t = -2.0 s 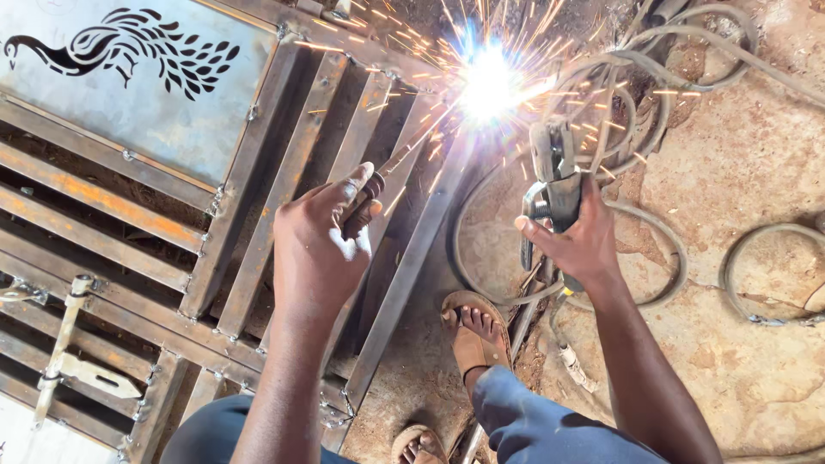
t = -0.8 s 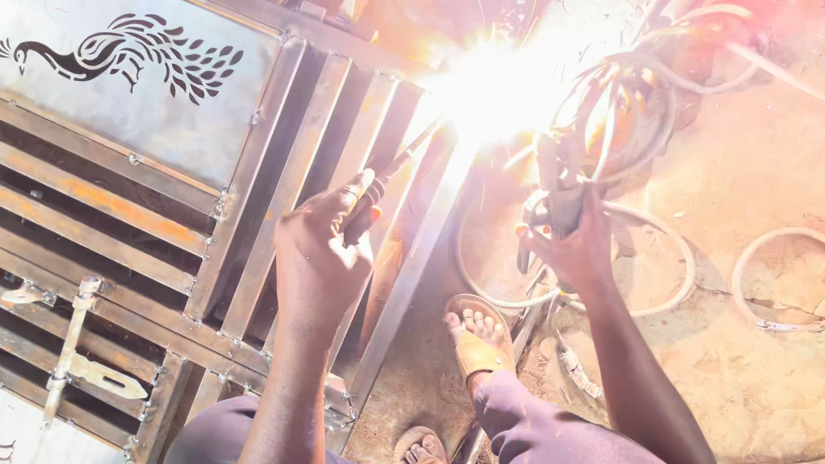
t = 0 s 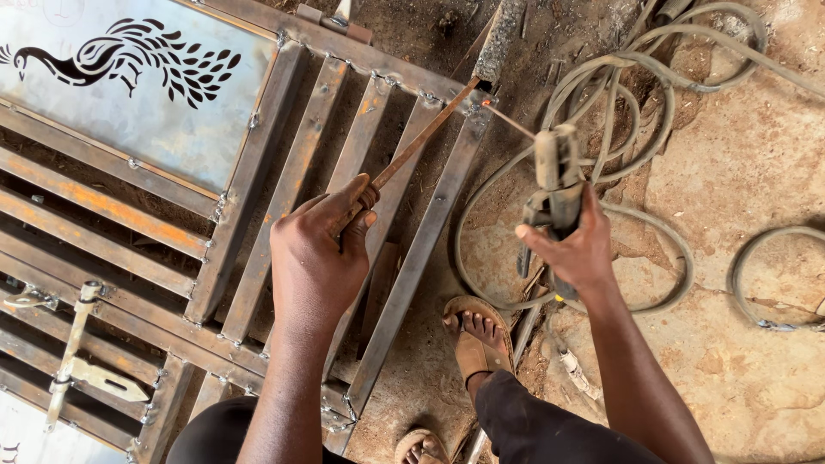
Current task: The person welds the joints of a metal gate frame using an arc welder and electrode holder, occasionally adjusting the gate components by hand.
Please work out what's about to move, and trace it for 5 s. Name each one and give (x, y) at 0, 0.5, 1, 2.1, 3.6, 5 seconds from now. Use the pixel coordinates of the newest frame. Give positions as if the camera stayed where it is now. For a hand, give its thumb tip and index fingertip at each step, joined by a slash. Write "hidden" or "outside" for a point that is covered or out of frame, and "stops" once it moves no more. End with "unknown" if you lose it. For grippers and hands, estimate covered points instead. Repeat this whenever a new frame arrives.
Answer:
electrode holder with welding rod: (558, 193) (533, 211) (547, 203) stops
right hand: (521, 222)/(556, 182) (515, 250)/(547, 207) (516, 235)/(553, 188) (514, 236)/(548, 193) (517, 230)/(555, 190) (511, 233)/(552, 188)

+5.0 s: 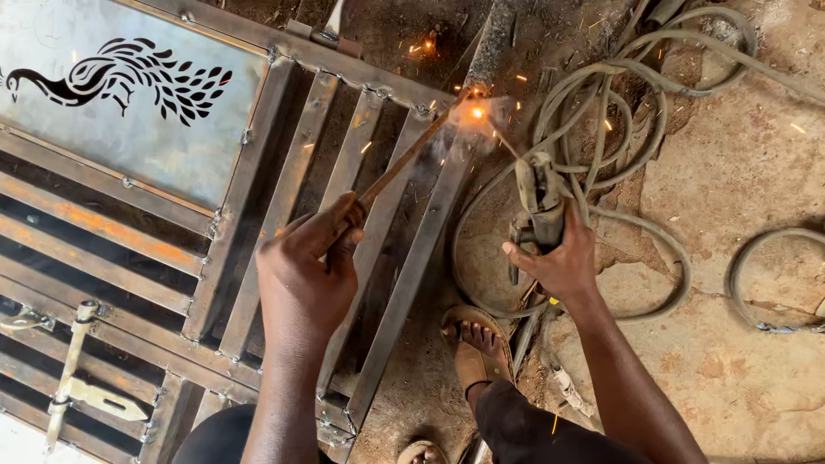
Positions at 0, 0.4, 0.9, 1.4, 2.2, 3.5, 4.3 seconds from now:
electrode holder with welding rod: (541, 208) (543, 205) (545, 204) (548, 204) (552, 200) (580, 217) (504, 275)
rusty metal rod with wire-wrapped end: (396, 169) (388, 177) (396, 170) (394, 171) (395, 168) (439, 188) (447, 194)
left hand: (350, 232)/(349, 192) (343, 237)/(347, 191) (346, 237)/(348, 197) (348, 230)/(348, 193) (348, 235)/(346, 192) (417, 282)/(413, 237) (445, 305)/(421, 248)
right hand: (505, 243)/(545, 197) (511, 242)/(544, 201) (509, 240)/(546, 195) (515, 236)/(545, 205) (512, 234)/(551, 192) (551, 242)/(578, 205) (511, 304)/(513, 271)

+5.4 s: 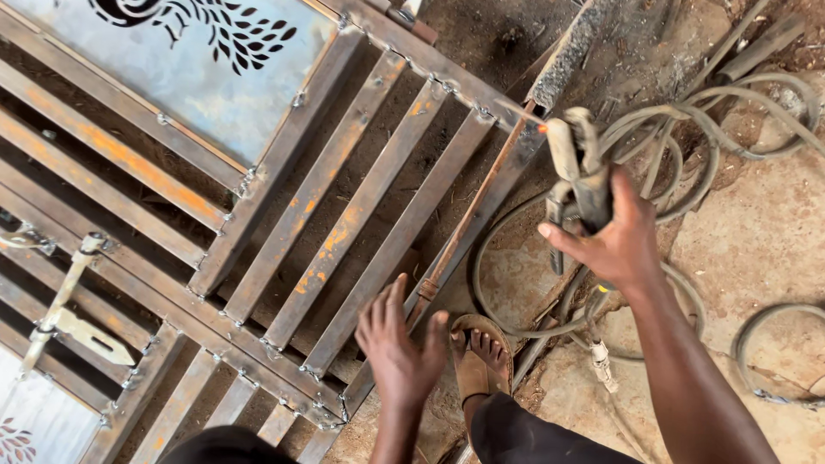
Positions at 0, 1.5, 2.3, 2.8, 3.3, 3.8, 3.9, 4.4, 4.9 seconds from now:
electrode holder with welding rod: (583, 178) (552, 179) (547, 181) (548, 180) (553, 181) stops
left hand: (438, 315)/(398, 280) (204, 378)/(196, 361) stops
right hand: (545, 220)/(589, 171) (519, 221)/(554, 175) (516, 223)/(557, 167) (515, 223)/(559, 165) (519, 224)/(561, 167) (518, 223)/(559, 170) (517, 222)/(559, 169) (518, 224)/(560, 171) (519, 226)/(558, 176)

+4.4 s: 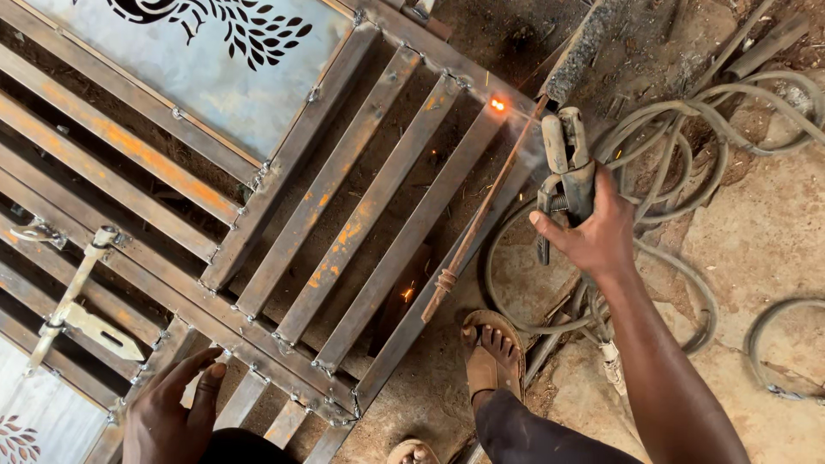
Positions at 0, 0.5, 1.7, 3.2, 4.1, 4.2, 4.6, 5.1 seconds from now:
electrode holder with welding rod: (569, 171) (568, 175) (568, 173) (569, 176) (570, 178) (570, 177) (598, 189) (547, 120)
left hand: (223, 369)/(216, 353) (220, 368)/(212, 350) (226, 363)/(219, 346) (226, 368)/(221, 354) (241, 353)/(237, 335) (239, 350)/(235, 334) (340, 291)/(320, 270) (382, 222)/(337, 212)
right hand: (533, 214)/(575, 161) (535, 216)/(573, 166) (537, 215)/(575, 162) (538, 216)/(573, 171) (537, 215)/(577, 168) (541, 217)/(574, 173) (553, 222)/(602, 180) (514, 169)/(550, 117)

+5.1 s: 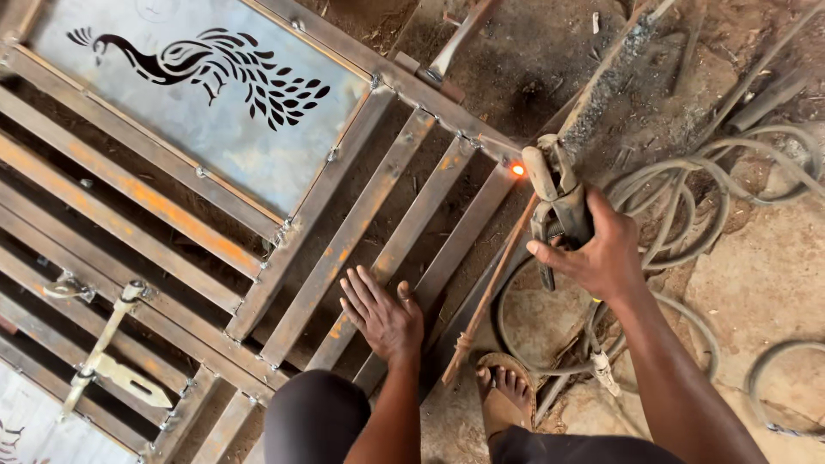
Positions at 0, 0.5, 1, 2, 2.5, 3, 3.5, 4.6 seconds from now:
electrode holder with welding rod: (561, 200) (535, 190) (543, 198) (522, 192) (523, 197) (522, 195) (520, 195) (531, 213)
right hand: (530, 246)/(563, 194) (510, 227)/(538, 191) (514, 236)/(548, 195) (496, 229)/(531, 182) (500, 232)/(533, 185) (497, 229)/(533, 182) (495, 230)/(529, 183) (507, 260)/(537, 208)

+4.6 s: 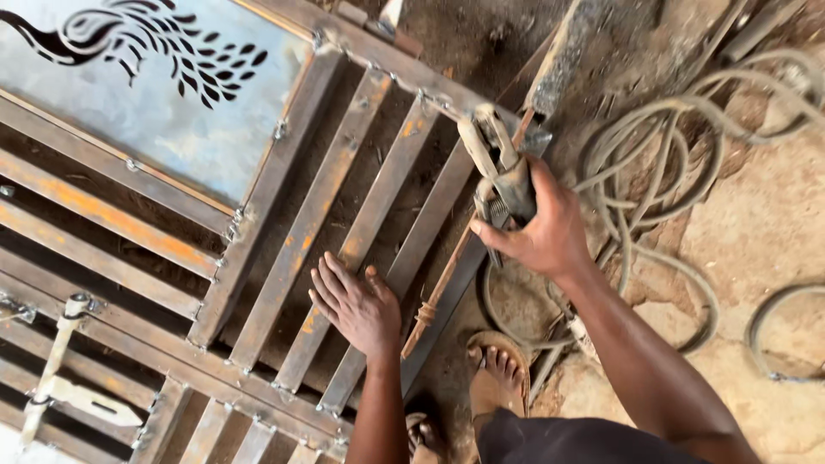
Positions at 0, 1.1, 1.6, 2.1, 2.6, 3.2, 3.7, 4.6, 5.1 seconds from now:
electrode holder with welding rod: (501, 171) (491, 151) (504, 144) (492, 142) (492, 142) (491, 144) (508, 128) (521, 137) (511, 140)
rusty metal rod with wire-wrapped end: (458, 251) (463, 247) (450, 229) (432, 229) (415, 263) stops
left hand: (369, 266)/(325, 254) (450, 303)/(435, 294) (435, 285)/(426, 267) (424, 280)/(419, 277) (401, 282)/(371, 237) (426, 305)/(378, 262) (460, 328)/(419, 281) (457, 323)/(433, 278) (457, 321)/(436, 280)
right hand: (478, 229)/(508, 165) (467, 200)/(497, 137) (482, 195)/(509, 143) (469, 194)/(499, 126) (472, 190)/(498, 132) (470, 193)/(495, 126) (485, 174)/(507, 140) (492, 187)/(519, 149) (488, 191)/(509, 146)

